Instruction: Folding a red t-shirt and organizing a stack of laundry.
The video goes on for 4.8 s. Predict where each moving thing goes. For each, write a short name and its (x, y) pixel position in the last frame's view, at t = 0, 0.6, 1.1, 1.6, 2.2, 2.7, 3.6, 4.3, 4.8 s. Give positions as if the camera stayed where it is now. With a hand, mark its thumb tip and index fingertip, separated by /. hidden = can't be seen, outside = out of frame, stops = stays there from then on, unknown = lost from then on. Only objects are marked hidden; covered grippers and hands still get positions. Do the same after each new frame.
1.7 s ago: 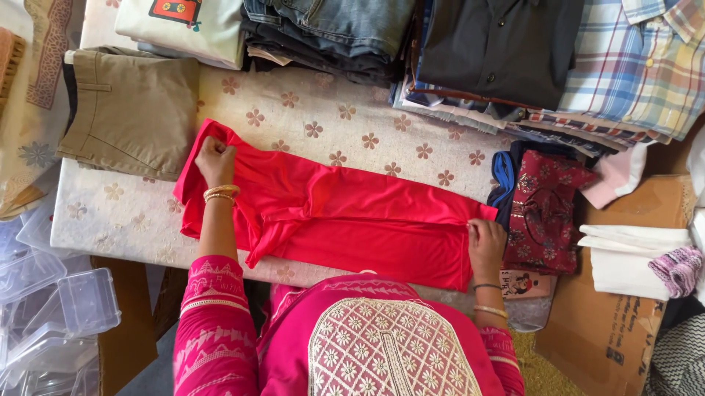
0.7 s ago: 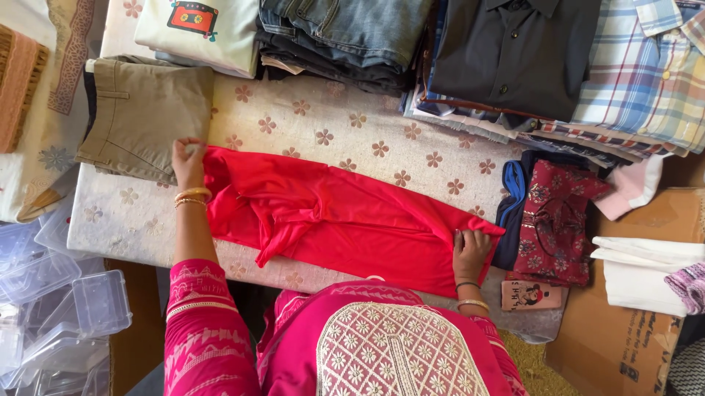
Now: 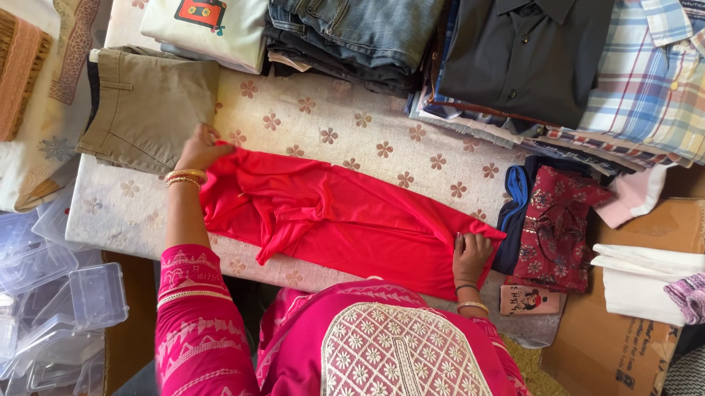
left hand: (230, 150)/(214, 135) (223, 161)/(223, 168) (212, 134)/(214, 137) (226, 159)/(224, 124) (215, 131)/(204, 117) (262, 189)/(239, 178) (251, 194)/(251, 181) (240, 162)/(220, 155) (234, 124)/(227, 123)
right hand: (459, 235)/(463, 238) (460, 234)/(465, 238) (460, 236)/(464, 240) (460, 235)/(464, 240) (461, 236)/(465, 240) (459, 230)/(463, 236) (488, 245)/(489, 239) (482, 240)/(494, 226) (486, 227)/(490, 225)

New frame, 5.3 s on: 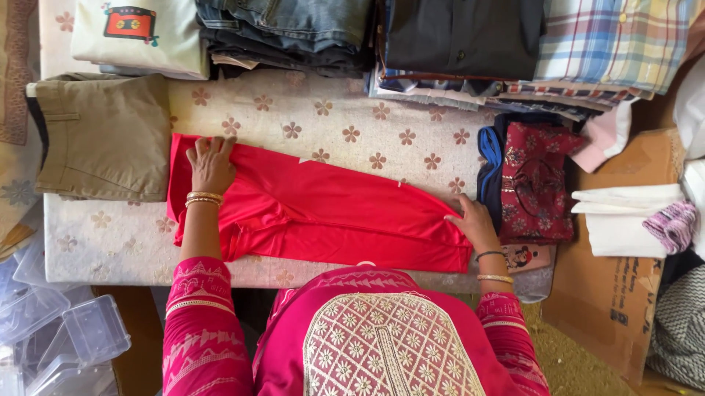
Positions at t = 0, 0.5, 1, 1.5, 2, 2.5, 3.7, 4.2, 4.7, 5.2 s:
red t-shirt: (317, 211) (327, 184) (322, 178) (327, 173) (342, 176) (338, 179) (343, 173) (348, 175) (350, 179) (346, 204)
left hand: (227, 165)/(231, 140) (226, 135)/(221, 126) (311, 172)/(300, 143) (338, 192)/(347, 172) (352, 182)/(351, 178) (345, 194)/(346, 188) (236, 229)/(209, 227) (224, 213)/(197, 226) (223, 205)/(214, 208) (205, 230)/(180, 221)
right hand: (445, 220)/(453, 193) (472, 168)/(479, 159) (396, 187)/(408, 160) (458, 184)/(462, 170) (353, 201)/(353, 183) (399, 177)/(397, 171) (469, 217)/(478, 202) (465, 220)/(469, 207) (488, 221)/(478, 210) (474, 245)/(472, 239)

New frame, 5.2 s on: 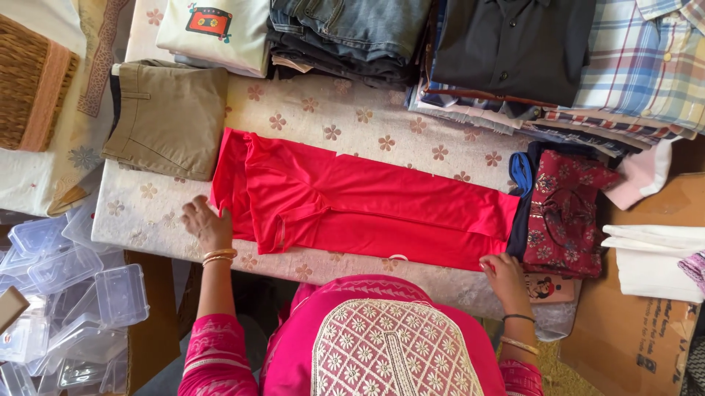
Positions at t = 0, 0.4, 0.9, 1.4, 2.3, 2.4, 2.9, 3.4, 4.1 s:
red t-shirt: (361, 207) (357, 203) (356, 205) (349, 202) (348, 195) (348, 194) (350, 190) (349, 191) (353, 196)
left hand: (225, 212)/(204, 200) (261, 146)/(246, 144) (251, 126)/(246, 127) (298, 158)/(286, 135) (315, 176)/(293, 149) (315, 174)/(294, 148) (316, 172)/(295, 146) (315, 171)/(295, 145) (309, 172)/(290, 147)
right hand: (484, 265)/(483, 259) (486, 211)/(496, 191) (497, 192)/(500, 190) (482, 201)/(491, 184) (492, 223)/(508, 213) (503, 221)/(510, 212) (478, 229)/(481, 220) (493, 213)/(501, 214) (458, 223)/(475, 202)

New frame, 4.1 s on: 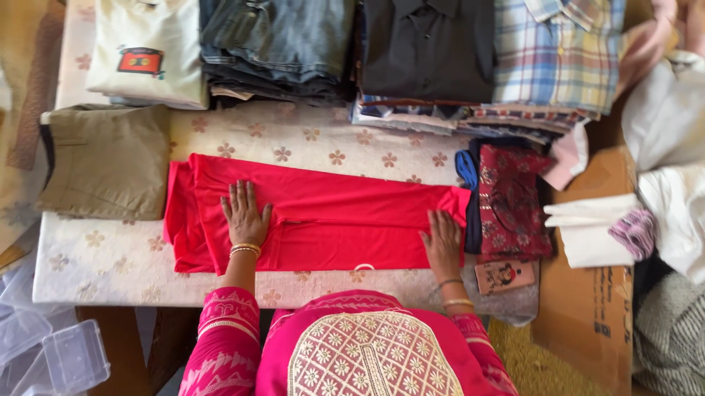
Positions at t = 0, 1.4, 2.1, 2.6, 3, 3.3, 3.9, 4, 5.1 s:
left hand: (269, 203)/(247, 181) (219, 259)/(213, 263) (223, 258)/(225, 261) (279, 250)/(281, 242) (217, 205)/(230, 176) (213, 181)/(215, 161) (203, 178)/(201, 175) (200, 180)/(195, 172) (293, 246)/(287, 234)
right hand: (420, 231)/(431, 209) (356, 230)/(358, 219) (284, 254)/(277, 250) (283, 225)/(281, 217) (278, 230)/(274, 223) (302, 199)/(308, 181) (295, 211)/(292, 189) (305, 211)/(303, 188) (284, 207)/(285, 205)

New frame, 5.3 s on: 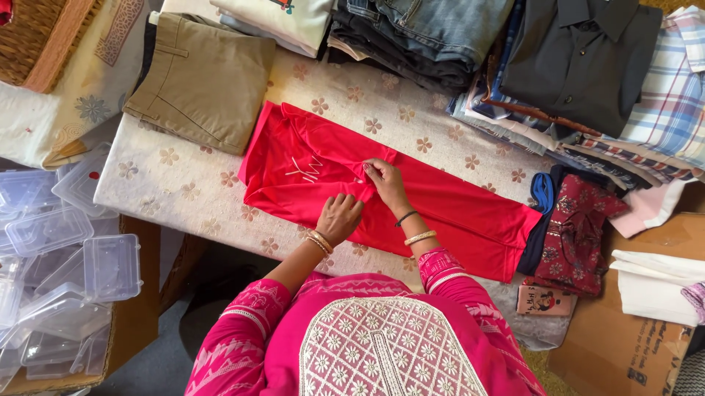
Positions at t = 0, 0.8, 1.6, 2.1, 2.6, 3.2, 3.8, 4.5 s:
left hand: (359, 215)/(359, 203) (308, 207)/(307, 179) (353, 219)/(354, 189) (346, 191)/(340, 190) (343, 187)/(337, 183) (347, 187)/(342, 182) (348, 187)/(346, 179) (326, 218)/(327, 191)
right hand: (365, 166)/(363, 164) (354, 202)/(346, 183) (363, 235)/(363, 221) (360, 227)/(357, 210) (358, 212)/(363, 202) (344, 204)/(347, 195) (343, 200)/(347, 198) (386, 227)/(392, 220)

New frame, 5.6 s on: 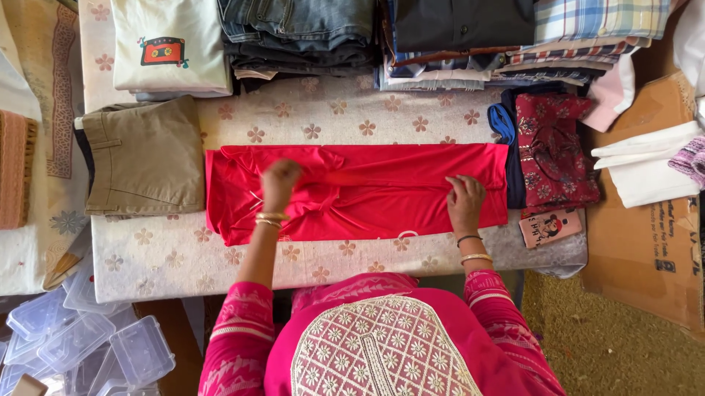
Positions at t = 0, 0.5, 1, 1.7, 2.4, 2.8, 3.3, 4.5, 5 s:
red t-shirt: (357, 192) (357, 194) (357, 194) (355, 192) (358, 186) (359, 185) (358, 187) (341, 189) (323, 183)
left hand: (297, 169)/(298, 167) (329, 216)/(322, 192) (279, 182)/(279, 180) (259, 162)/(257, 156) (257, 219)/(243, 205) (234, 217)/(228, 219) (225, 223)/(224, 226) (273, 232)/(262, 207) (261, 227)/(248, 202)
right hand: (451, 191)/(448, 177) (451, 186)/(451, 179) (398, 200)/(396, 184) (379, 193)/(384, 185) (451, 186)/(462, 174) (485, 207)/(507, 201) (499, 209)/(504, 214) (396, 192)/(396, 183) (362, 170)/(363, 162)

